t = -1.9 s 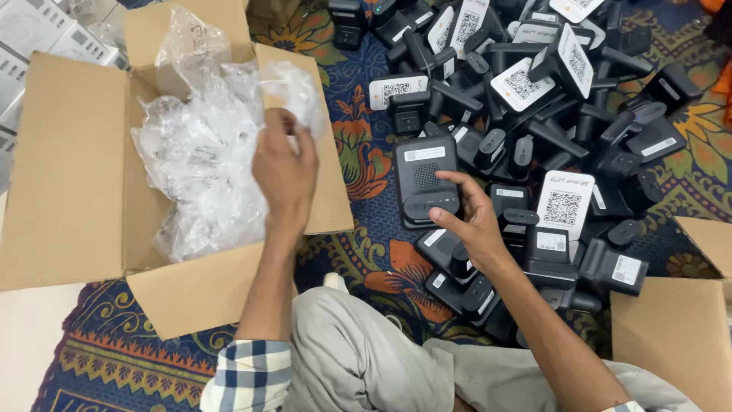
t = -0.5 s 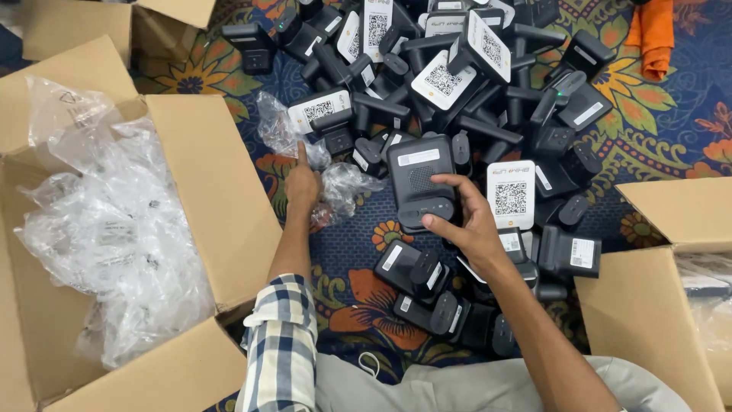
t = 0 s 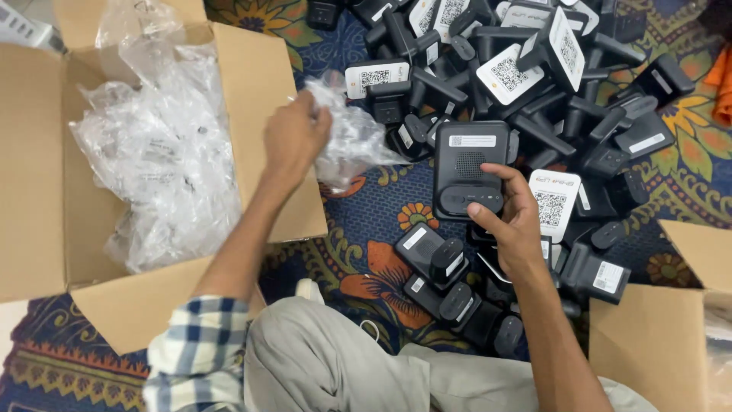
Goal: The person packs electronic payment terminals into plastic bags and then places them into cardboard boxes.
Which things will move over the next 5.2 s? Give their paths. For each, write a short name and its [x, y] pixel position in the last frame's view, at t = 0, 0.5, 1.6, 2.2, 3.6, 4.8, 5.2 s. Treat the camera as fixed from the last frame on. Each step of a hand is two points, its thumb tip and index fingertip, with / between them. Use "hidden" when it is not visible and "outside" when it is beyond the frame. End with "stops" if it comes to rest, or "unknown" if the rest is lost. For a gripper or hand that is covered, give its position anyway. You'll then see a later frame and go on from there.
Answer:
black payment terminal with QR face: [471, 169] [464, 174] [468, 170] [470, 166] [470, 162] [432, 147] [432, 148]
clear plastic bag: [349, 135] [229, 216] [253, 207] [340, 191] hidden [500, 138] [487, 127]
left hand: [326, 110]/[311, 113] [232, 221]/[231, 202] [256, 196]/[253, 193] [337, 127]/[319, 133] [465, 204]/[448, 159] [378, 164]/[421, 151] [380, 163]/[422, 152]
right hand: [468, 207]/[482, 168] [463, 213]/[476, 171] [467, 210]/[482, 167] [466, 210]/[483, 167] [474, 211]/[502, 149] [469, 201]/[489, 161] [482, 190]/[486, 169]

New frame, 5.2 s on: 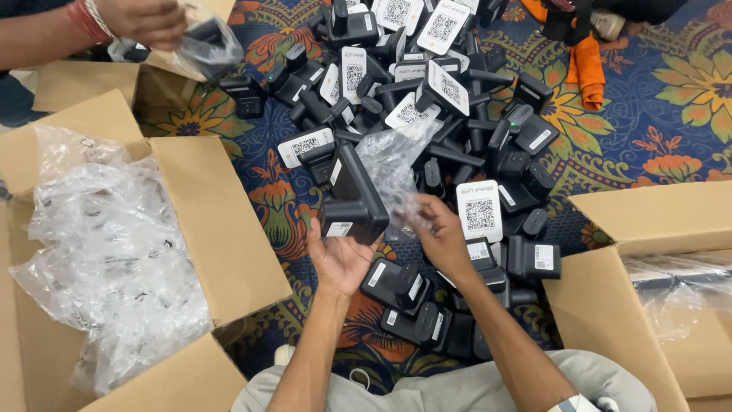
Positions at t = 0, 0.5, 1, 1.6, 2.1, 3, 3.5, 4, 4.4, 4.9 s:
black payment terminal with QR face: [355, 195] [376, 197] [409, 226] [376, 194] [366, 192] [376, 195] [357, 196] [373, 194] [391, 182] [406, 170]
clear plastic bag: [395, 166] [436, 189] [433, 160] [403, 243] [407, 205] [410, 198] [415, 190] [403, 232] [412, 233] [419, 230]
left hand: [312, 220]/[348, 200] [338, 232]/[360, 199] [375, 244]/[391, 209] [359, 229]/[357, 201] [375, 221]/[350, 196] [403, 235]/[352, 194] [380, 224]/[342, 203] [390, 231]/[355, 199] [381, 217]/[354, 183] [408, 252]/[403, 229]
right hand: [407, 218]/[406, 200] [436, 196]/[453, 210] [431, 203]/[429, 202] [418, 209]/[399, 219] [419, 211]/[404, 220] [404, 221]/[410, 233] [386, 239]/[387, 237] [396, 244]/[391, 206] [406, 230]/[409, 195] [421, 216]/[428, 186]

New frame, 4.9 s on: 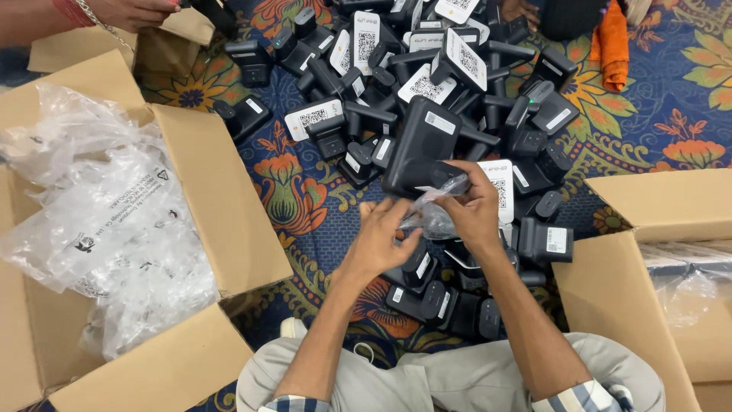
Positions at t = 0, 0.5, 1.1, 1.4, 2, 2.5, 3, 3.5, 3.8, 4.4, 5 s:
black payment terminal with QR face: [422, 149] [417, 150] [403, 162] [400, 171] [388, 181] [376, 185] [376, 183] [403, 188] [393, 188] [404, 199] [378, 182]
clear plastic bag: [432, 212] [424, 223] [423, 238] [429, 245] [424, 248] [409, 247] [405, 248] [418, 243] [411, 247] [431, 253] [404, 208]
left hand: [419, 234]/[416, 210] [414, 223]/[395, 217] [361, 195]/[352, 198] [378, 202]/[371, 197] [373, 187]/[380, 176] [359, 185]/[368, 179] [360, 187]/[366, 179] [392, 199]/[391, 191] [379, 197]/[375, 192] [399, 214]/[398, 194] [370, 193]/[367, 184]
right hand: [434, 197]/[444, 166] [433, 206]/[434, 168] [427, 215]/[420, 180] [424, 223]/[421, 187] [414, 225]/[408, 184] [411, 206]/[419, 200] [404, 216]/[412, 209] [435, 182]/[439, 185] [433, 182]/[436, 185] [435, 180]/[435, 183] [391, 229]/[417, 168]

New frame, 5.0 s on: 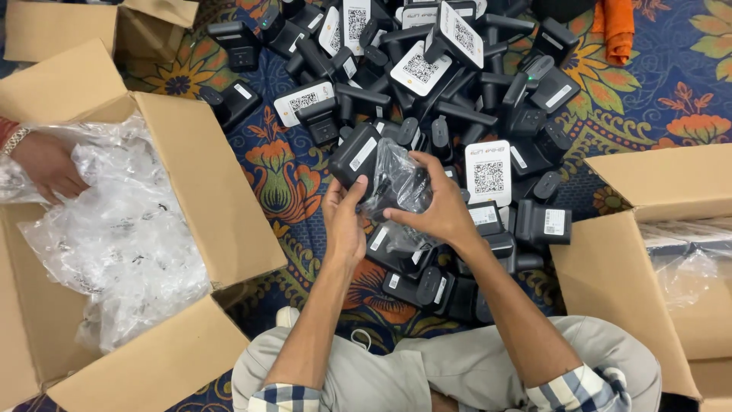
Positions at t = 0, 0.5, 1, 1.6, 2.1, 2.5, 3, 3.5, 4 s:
black payment terminal with QR face: [372, 168] [387, 181] [421, 172] [429, 194] [417, 176] [395, 170] [392, 164] [399, 161] [406, 148]
clear plastic bag: [399, 195] [402, 229] [413, 223] [406, 237] [377, 187] [340, 157] [342, 130] [372, 129] [395, 140]
left hand: [364, 180]/[361, 170] [385, 187]/[374, 167] [400, 197]/[408, 189] [402, 206]/[390, 183] [386, 184]/[329, 155] [377, 177]/[295, 182] [361, 182]/[358, 155] [371, 186]/[377, 171] [388, 197]/[398, 195]
right hand: [386, 217]/[412, 152] [399, 201]/[395, 174] [433, 169]/[426, 165] [433, 191]/[440, 185] [424, 181]/[432, 167] [408, 189]/[423, 183] [404, 188]/[408, 174] [414, 184]/[410, 173] [422, 182]/[419, 173]

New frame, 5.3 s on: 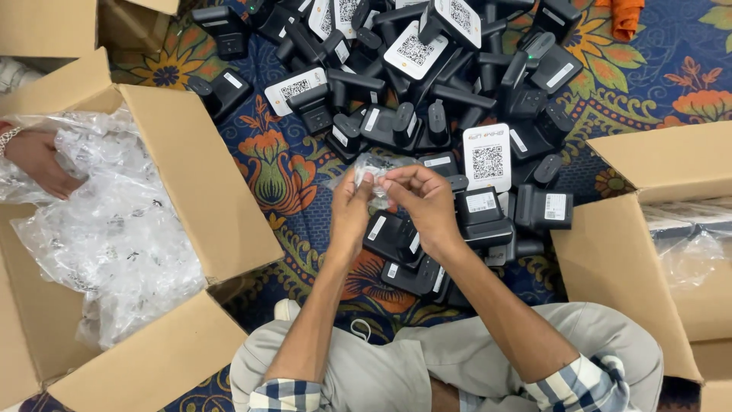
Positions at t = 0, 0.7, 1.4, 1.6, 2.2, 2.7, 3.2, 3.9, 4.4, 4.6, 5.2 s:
black payment terminal with QR face: [383, 189] [383, 168] [391, 199] [387, 200] [392, 205] [404, 203] [382, 194] [376, 189] [379, 192] [379, 193] [386, 186]
clear plastic bag: [373, 181] [379, 164] [385, 174] [382, 176] [392, 193] [408, 185] [388, 180] [378, 176] [383, 178] [383, 178] [390, 167]
left hand: [369, 174]/[381, 173] [346, 165]/[368, 170] [381, 180]/[348, 138] [373, 180]/[366, 155] [375, 195]/[385, 188] [379, 193]/[385, 177] [360, 184]/[365, 170] [352, 162]/[352, 162] [360, 164]/[354, 171] [359, 162]/[353, 176] [356, 172]/[336, 157]
right hand: [386, 184]/[386, 180] [392, 183]/[400, 149] [405, 176]/[405, 157] [402, 181]/[396, 163] [401, 184]/[409, 179] [447, 150]/[446, 144] [426, 166]/[424, 161] [414, 163]/[407, 166] [424, 155]/[420, 157] [416, 161]/[411, 156] [402, 174]/[410, 172]

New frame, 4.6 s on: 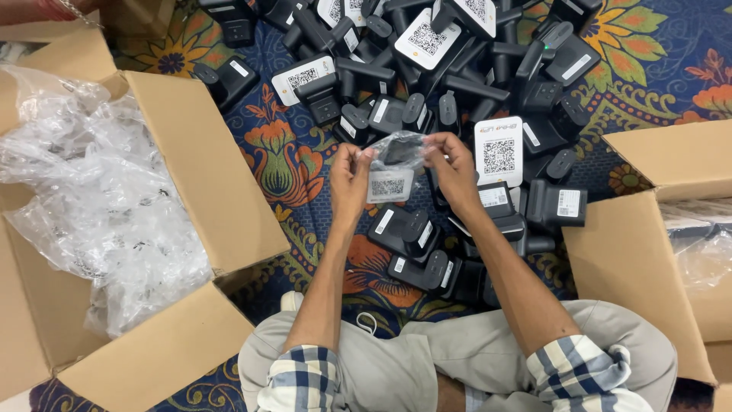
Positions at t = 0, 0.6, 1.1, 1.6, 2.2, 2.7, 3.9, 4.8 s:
black payment terminal with QR face: [390, 181] [396, 173] [399, 181] [381, 167] [334, 144] [347, 154] [352, 154] [370, 173]
clear plastic bag: [395, 165] [401, 154] [407, 170] [383, 155] [330, 130] [345, 140] [350, 141] [372, 157]
black payment terminal with white label: [404, 231] [404, 231] [404, 231] [397, 229] [389, 178] [488, 78] stops
black payment terminal with white label: [422, 270] [422, 270] [422, 270] [422, 270] [422, 270] [422, 270] [420, 114] [419, 70]
left hand: [370, 149]/[364, 162] [367, 158]/[347, 143] [386, 191]/[400, 162] [363, 170]/[367, 144] [310, 151]/[303, 127] [322, 157]/[319, 136] [327, 159]/[331, 137] [351, 165]/[358, 148]
right hand: [429, 148]/[424, 143] [414, 161]/[421, 160] [381, 190]/[377, 192] [420, 252]/[399, 200] [403, 204]/[414, 162] [485, 105]/[523, 64] [425, 157]/[437, 123] [464, 241]/[442, 174]

